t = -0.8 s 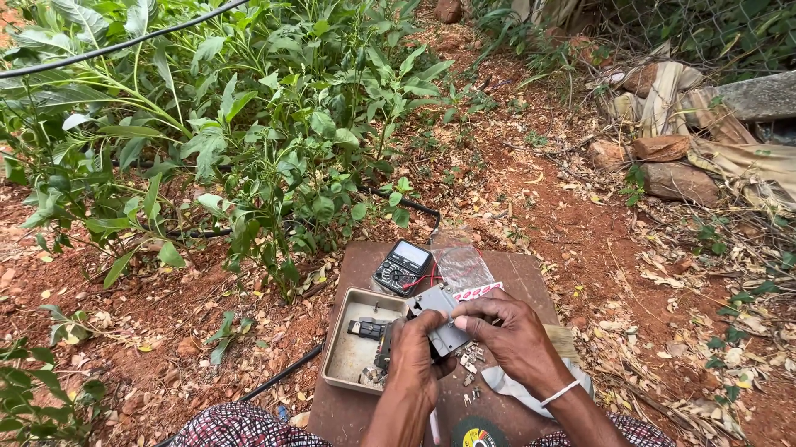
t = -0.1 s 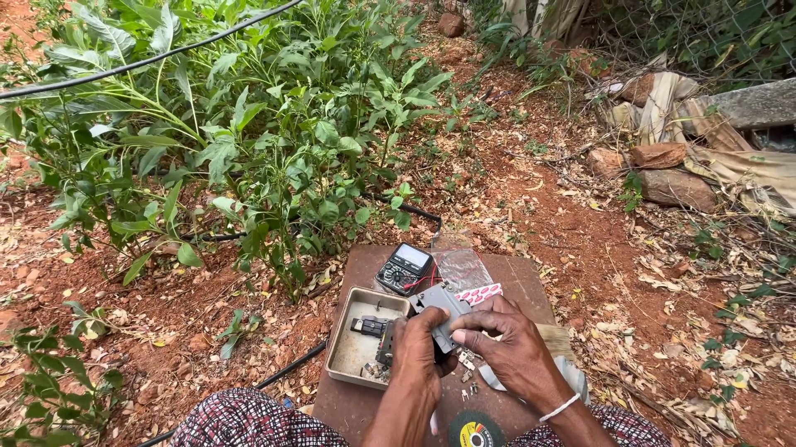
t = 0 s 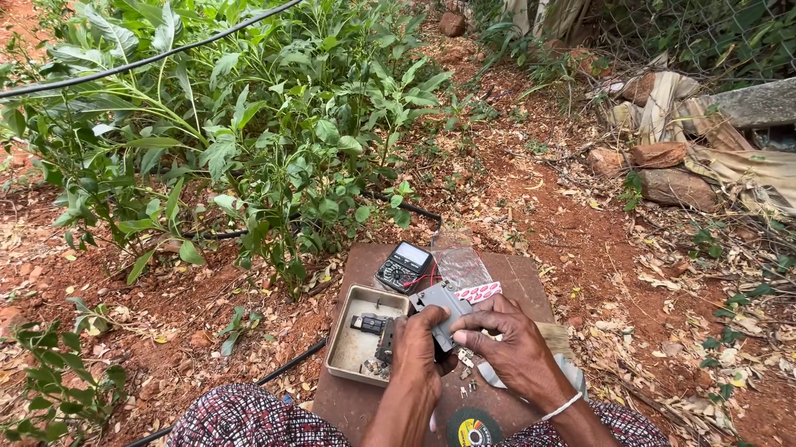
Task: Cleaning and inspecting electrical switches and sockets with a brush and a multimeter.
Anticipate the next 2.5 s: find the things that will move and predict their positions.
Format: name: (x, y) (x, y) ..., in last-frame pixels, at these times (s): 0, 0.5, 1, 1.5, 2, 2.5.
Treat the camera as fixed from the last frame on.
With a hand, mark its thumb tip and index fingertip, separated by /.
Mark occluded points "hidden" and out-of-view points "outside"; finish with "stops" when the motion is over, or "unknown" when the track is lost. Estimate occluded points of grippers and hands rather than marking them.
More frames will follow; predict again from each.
right hand: (457, 342)/(457, 332) (451, 343)/(456, 335) (444, 336)/(448, 330) (439, 337)/(451, 333) (436, 335)/(446, 333) (435, 332)/(447, 327)

